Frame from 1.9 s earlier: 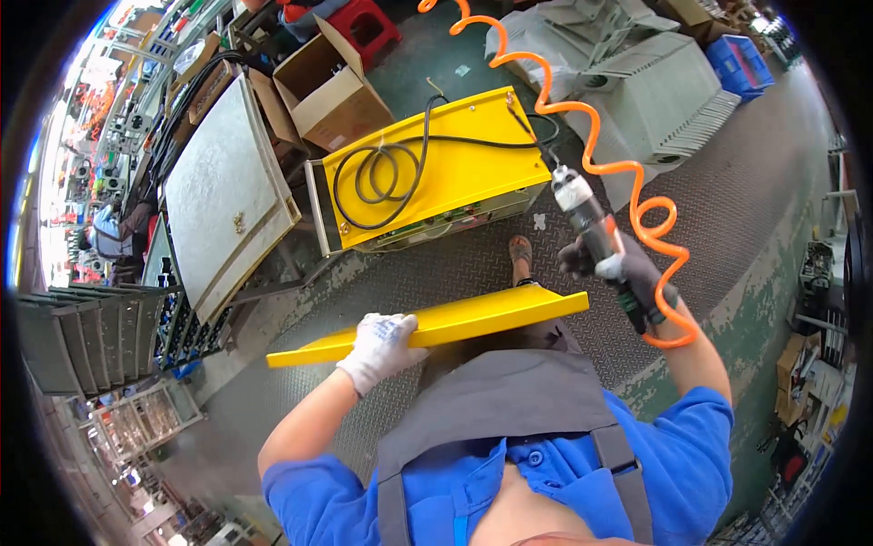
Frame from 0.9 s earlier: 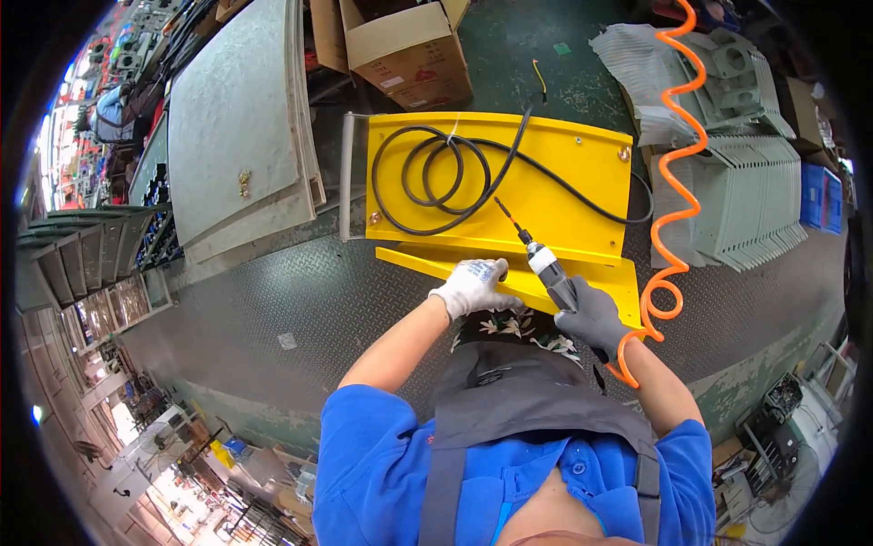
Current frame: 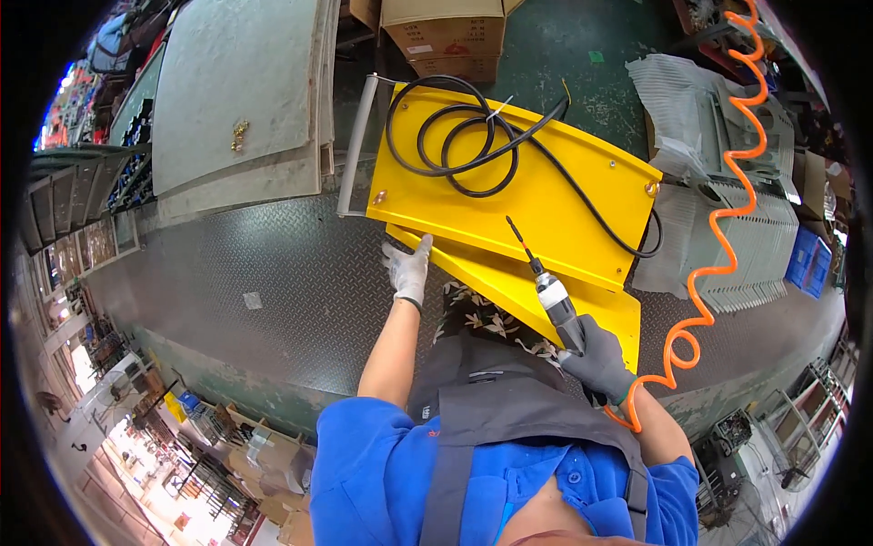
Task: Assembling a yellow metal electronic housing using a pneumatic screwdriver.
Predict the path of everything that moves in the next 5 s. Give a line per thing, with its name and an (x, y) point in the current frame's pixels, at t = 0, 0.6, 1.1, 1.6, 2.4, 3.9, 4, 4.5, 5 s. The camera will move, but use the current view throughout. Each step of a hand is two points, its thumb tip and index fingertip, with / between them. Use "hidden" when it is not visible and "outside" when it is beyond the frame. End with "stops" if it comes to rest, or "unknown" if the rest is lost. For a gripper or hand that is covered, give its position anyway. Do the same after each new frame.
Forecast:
yellow metal side panel: (516, 291) (506, 282) (495, 253) (496, 252) (497, 252) (495, 253) (485, 263) (484, 268) (485, 273)
pneumatic screwdriver with orange coiled hose: (559, 308) (600, 285) (572, 258) (576, 258) (572, 260) (564, 42) stops
left hand: (422, 240)/(394, 241) (435, 244)/(419, 239) (421, 215)/(407, 214) (426, 218)/(409, 218) (418, 237)/(411, 216) (413, 206)/(401, 199) (413, 219)/(400, 213) (422, 234)/(407, 233) (427, 257)/(405, 263)
right hand: (562, 356)/(573, 332) (599, 330)/(608, 308) (576, 298)/(584, 280) (578, 293)/(587, 276) (583, 295)/(590, 285) (555, 297)/(567, 285) (553, 312)/(565, 299) (572, 326)/(585, 313) (584, 344)/(595, 333)

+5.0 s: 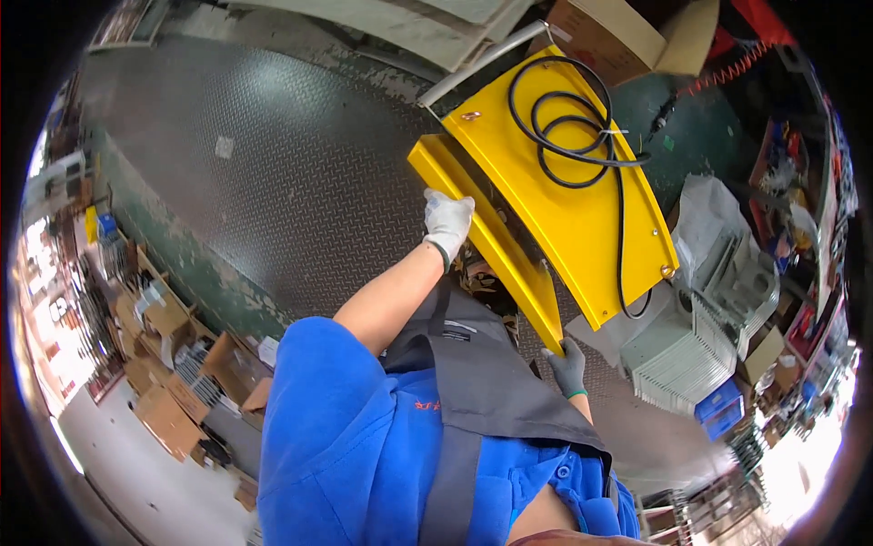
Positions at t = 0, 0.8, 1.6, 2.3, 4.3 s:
yellow metal side panel: (499, 243) (499, 231) (514, 235) (503, 232) (509, 219)
left hand: (467, 197)/(438, 190) (468, 174)/(433, 172) (479, 159)/(472, 146) (457, 141)/(433, 122) (595, 279)/(604, 243)
right hand: (544, 352)/(557, 348) (552, 331)/(567, 326) (572, 323)/(581, 316) (577, 317)/(581, 316) (640, 140)/(642, 142)

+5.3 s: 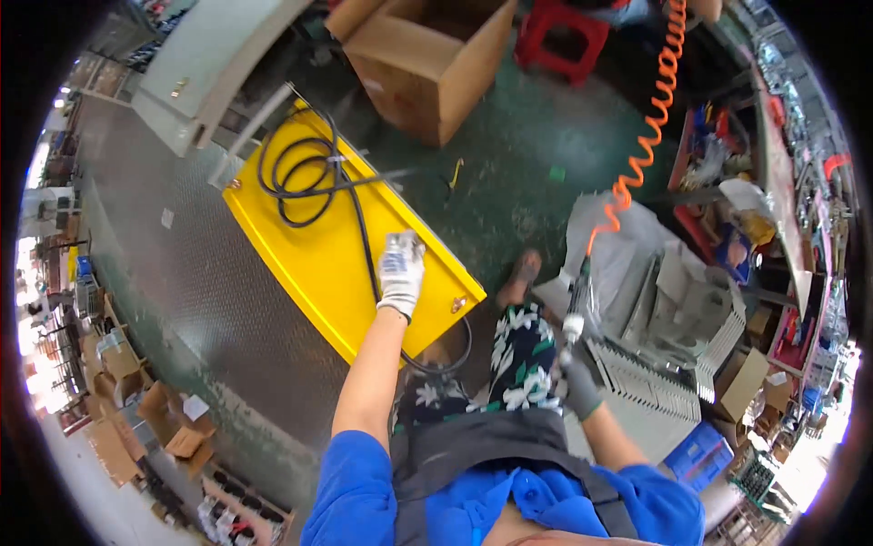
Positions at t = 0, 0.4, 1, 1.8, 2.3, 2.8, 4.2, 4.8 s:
pneumatic screwdriver with orange coiled hose: (577, 311) outside outside (96, 330) (81, 278) (128, 292) (229, 284) (225, 274)
left hand: (420, 248)/(410, 234) (471, 323)/(478, 327) (274, 463)/(276, 451) (137, 251)/(140, 245) (166, 122)/(169, 113) (205, 254)/(211, 267) unknown
right hand: (564, 351)/(556, 368) (529, 416)/(517, 431) (280, 434)/(281, 402) (158, 347)/(177, 306) (167, 315)/(197, 306) (148, 319)/(177, 306) (217, 301)/(240, 286) (217, 293)/(234, 278)

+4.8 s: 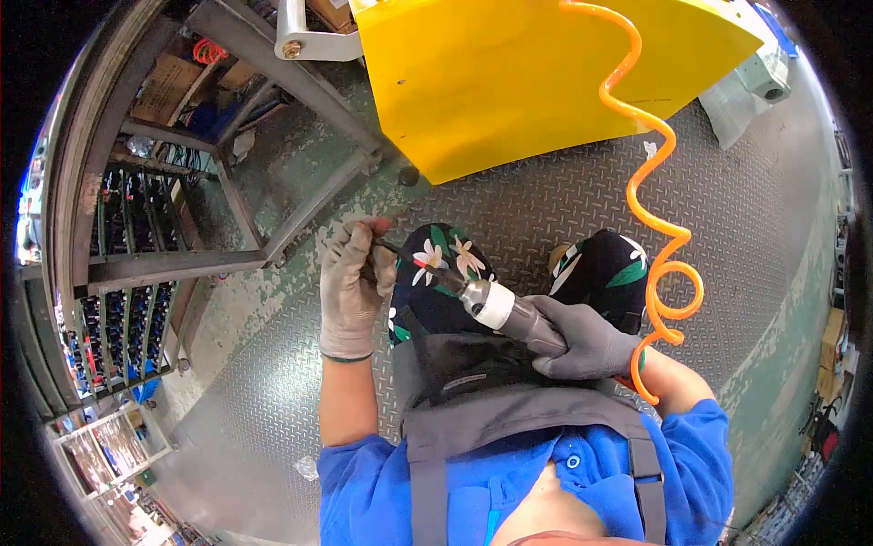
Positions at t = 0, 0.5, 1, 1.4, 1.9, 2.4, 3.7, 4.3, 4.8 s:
yellow metal side panel: (532, 82) (532, 82) (532, 82) (532, 82) (490, 110) (489, 95) (504, 95) (490, 102) (513, 142)
pneumatic screwdriver with orange coiled hose: (507, 314) (488, 314) (496, 316) (497, 263) (492, 230) (486, 218) (512, 249) (514, 234) (521, 248)
small brass screw: (371, 238) (368, 216) (410, 193) (411, 146) (412, 96) (405, 86) (435, 108) (441, 100) (438, 110)
left hand: (356, 227)/(379, 228) (349, 203)/(370, 211) (402, 169)/(413, 180) (392, 117)/(386, 114) (398, 93)/(394, 76) (393, 96)/(390, 76) (387, 95)/(380, 84) (340, 93)/(335, 79) (409, 140)/(389, 134)
right hand: (539, 364)/(522, 304) (509, 337)/(497, 302) (508, 319)/(496, 324) (494, 324)/(507, 264) (491, 288)/(505, 237) (490, 280)/(498, 229) (514, 317)/(515, 257) (515, 300)/(519, 249) (517, 309)/(528, 258)

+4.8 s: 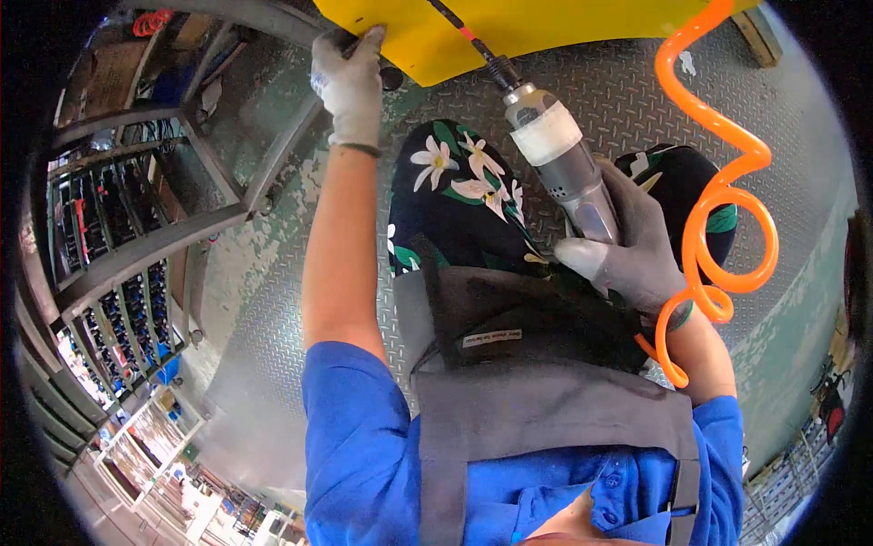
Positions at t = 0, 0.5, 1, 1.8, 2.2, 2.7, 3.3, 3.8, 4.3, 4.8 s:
yellow metal side panel: (525, 25) (521, 5) outside outside outside outside outside hidden hidden outside
pneumatic screwdriver with orange coiled hose: (559, 157) (550, 149) (561, 139) (574, 154) (564, 170) (528, 148) (536, 136) (677, 156) (783, 154) (771, 131)
left hand: (380, 32)/(353, 31) (388, 32)/(346, 36) (382, 23)/(352, 36) outside outside (280, 7)/outside (250, 25)/(232, 8) unknown
right hand: (561, 255)/(567, 171) (551, 247)/(558, 163) (564, 243)/(567, 161) (573, 262)/(564, 141) (558, 268)/(557, 164) (540, 247)/(542, 152) (537, 239)/(532, 143) (662, 276)/(646, 223) (777, 211)/(772, 167) (776, 173)/(763, 139)

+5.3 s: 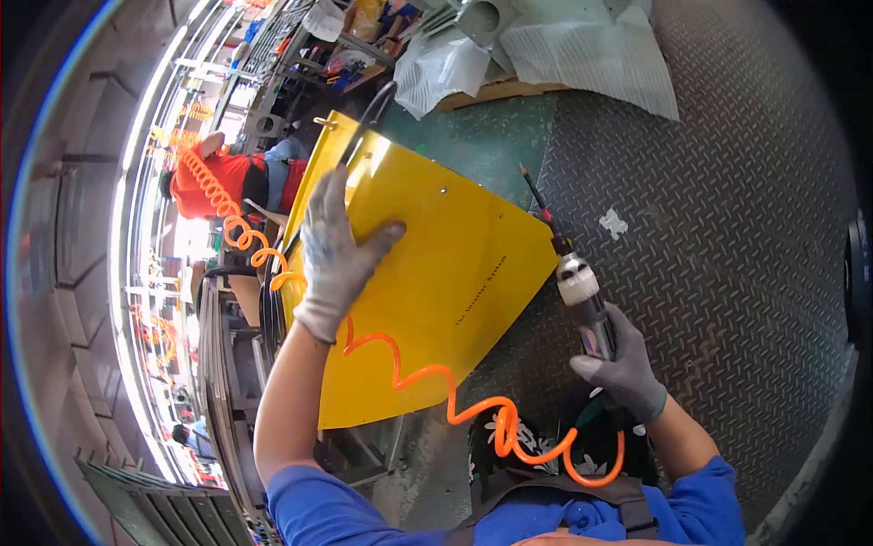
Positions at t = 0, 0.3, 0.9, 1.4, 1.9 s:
yellow metal side panel: (416, 280) (425, 290) (414, 354) (410, 359) (406, 366)
pneumatic screwdriver with orange coiled hose: (584, 300) (519, 183) (512, 155) (543, 147) (518, 158)
small brass screw: (521, 168) (427, 66) (425, 44) (472, 29) (436, 40)
left hand: (390, 221)/(346, 170) (381, 258)/(346, 216) (319, 460)/(326, 456) (316, 441)/(325, 439) (312, 443)/(319, 440)
right hand: (577, 360)/(584, 318) (524, 253)/(526, 209) (507, 193)/(513, 171) (525, 159)/(532, 152) (500, 164)/(510, 152)

